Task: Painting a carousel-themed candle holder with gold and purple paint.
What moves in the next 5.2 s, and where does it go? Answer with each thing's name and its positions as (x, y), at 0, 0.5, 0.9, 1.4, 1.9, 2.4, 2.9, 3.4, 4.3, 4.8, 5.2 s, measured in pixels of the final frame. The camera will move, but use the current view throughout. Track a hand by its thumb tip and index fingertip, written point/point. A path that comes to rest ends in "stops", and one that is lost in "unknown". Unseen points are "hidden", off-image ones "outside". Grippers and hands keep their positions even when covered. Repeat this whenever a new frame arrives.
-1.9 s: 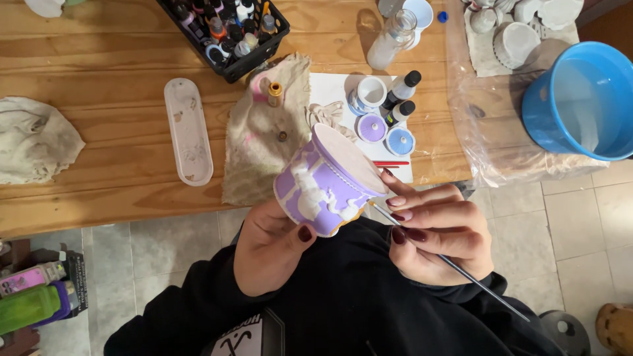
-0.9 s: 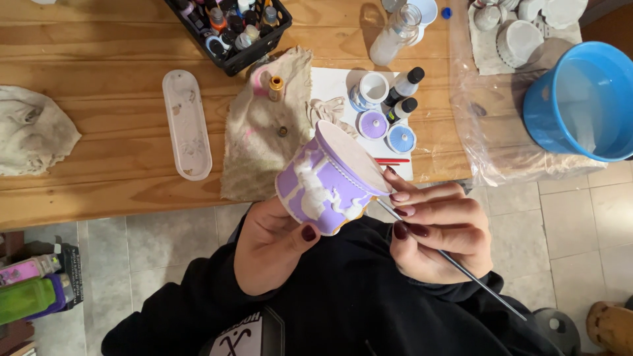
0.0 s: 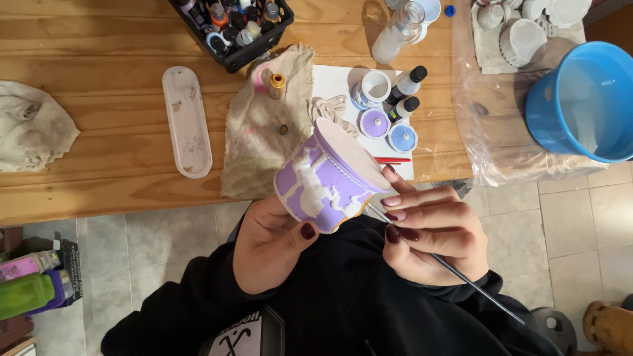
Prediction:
thin black-handled paintbrush: (445, 263) (446, 261) (445, 261) (441, 264) (445, 259) (446, 257) (444, 256) (447, 258) (465, 136) (463, 126) (452, 144)
left hand: (309, 230)/(329, 201) (310, 229)/(329, 202) (308, 227)/(328, 203) (304, 224)/(322, 200) (303, 224)/(322, 198) (303, 225)/(321, 203) (303, 223)/(323, 199) (301, 220)/(322, 193) (282, 181)/(312, 174) (277, 175)/(308, 169) (316, 202)/(301, 189)
right hand: (391, 231)/(414, 231) (384, 233)/(407, 233) (382, 231)/(405, 231) (383, 230)/(407, 231) (383, 225)/(408, 226) (392, 222)/(417, 223) (389, 221)/(415, 222) (393, 224)/(418, 223) (397, 166)/(409, 163) (400, 144)/(408, 147) (442, 154)/(436, 139)

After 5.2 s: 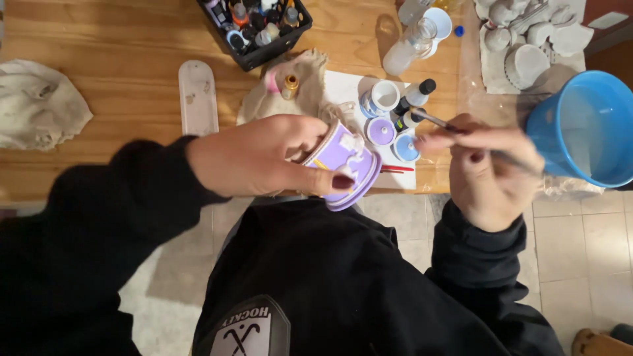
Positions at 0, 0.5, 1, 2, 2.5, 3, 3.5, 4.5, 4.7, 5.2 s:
purple carousel candle holder: (343, 165) (354, 187) (267, 142) (267, 128) (319, 131) (355, 177) (361, 179) (358, 180) stops
thin black-handled paintbrush: (477, 141) (421, 174) (381, 102) (328, 118) (437, 146) (503, 186) (504, 202) (490, 195) stops
left hand: (337, 189)/(320, 176) (332, 239)/(355, 154) (276, 162)/(257, 111) (273, 146)/(258, 102) (323, 159)/(322, 88) (357, 207)/(363, 137) (363, 208)/(367, 141) (362, 211)/(367, 137) stops
right hand: (467, 150)/(461, 136) (365, 218)/(392, 150) (365, 111)/(357, 102) (314, 124)/(308, 123) (407, 157)/(415, 148) (450, 192)/(454, 192) (444, 207)/(457, 201) (421, 196)/(432, 192) stops

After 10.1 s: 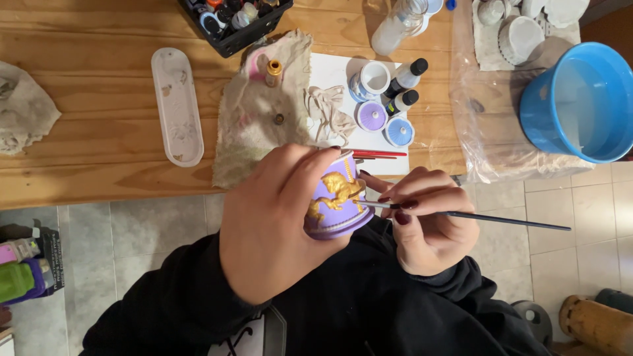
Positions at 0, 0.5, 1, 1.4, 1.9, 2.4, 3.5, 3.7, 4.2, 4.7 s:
thin black-handled paintbrush: (462, 215) (453, 208) (449, 205) (453, 202) (454, 204) (452, 208) (457, 211) stops
right hand: (397, 209)/(411, 203) (393, 207)/(399, 201) (388, 203)/(395, 199) (394, 204)/(401, 196) stops

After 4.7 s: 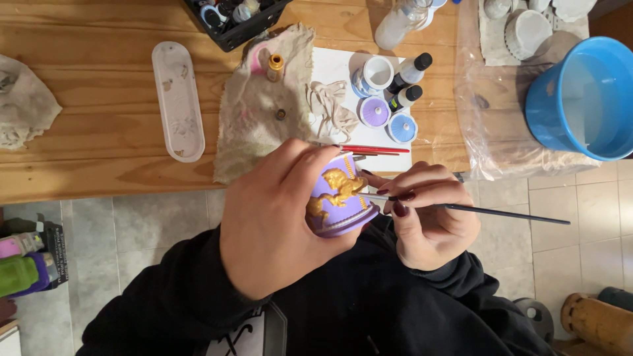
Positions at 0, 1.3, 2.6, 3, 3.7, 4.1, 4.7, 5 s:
purple carousel candle holder: (338, 194) (343, 191) (343, 169) (344, 169) (325, 170) (262, 143) (241, 121) (242, 122)
thin black-handled paintbrush: (463, 208) (474, 247) (486, 258) (493, 250) (537, 222) (348, 97) (306, 107) (304, 108)
left hand: (360, 217)/(338, 148) (351, 217)/(353, 151) (355, 204)/(366, 182) (357, 199)/(361, 189) (323, 211)/(313, 137) (277, 166)/(243, 109) (259, 141)/(218, 97) (260, 141)/(220, 96)
right hand: (397, 201)/(408, 197) (403, 210)/(423, 219) (412, 221)/(435, 229) (417, 218)/(440, 221) (478, 199)/(491, 194) (328, 111)/(326, 106) (297, 112)/(297, 110) (297, 113)/(297, 109)

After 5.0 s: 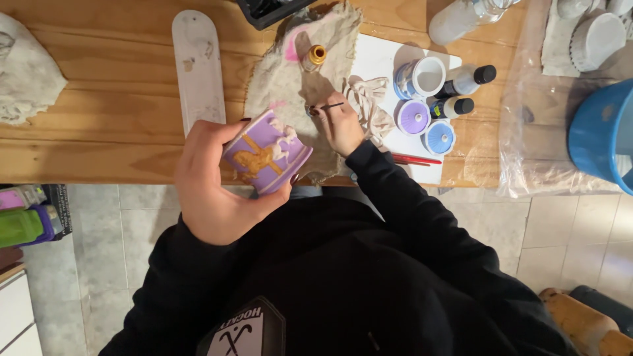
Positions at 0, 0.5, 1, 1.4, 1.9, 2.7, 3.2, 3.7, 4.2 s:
purple carousel candle holder: (267, 153) (282, 164) (350, 226) (376, 264) (382, 263) (382, 265) (309, 219) (278, 197) (268, 197)
thin black-handled paintbrush: (328, 107) (379, 95) outside outside outside outside (556, 265) hidden hidden
left hand: (284, 173)/(245, 124) (292, 192)/(257, 137) (366, 240)/(371, 275) (378, 285)/(398, 326) (378, 287)/(407, 328) (383, 294)/(402, 333) (314, 246)/(344, 282) (289, 218)/(313, 243) (294, 216)/(307, 244)
right hand: (319, 111)/(320, 107) (357, 100)/(358, 94) outside/(527, 332) outside (465, 354)/outside (461, 350)/outside (505, 221)/(523, 225) (311, 102)/(309, 87) (312, 107)/(313, 95)

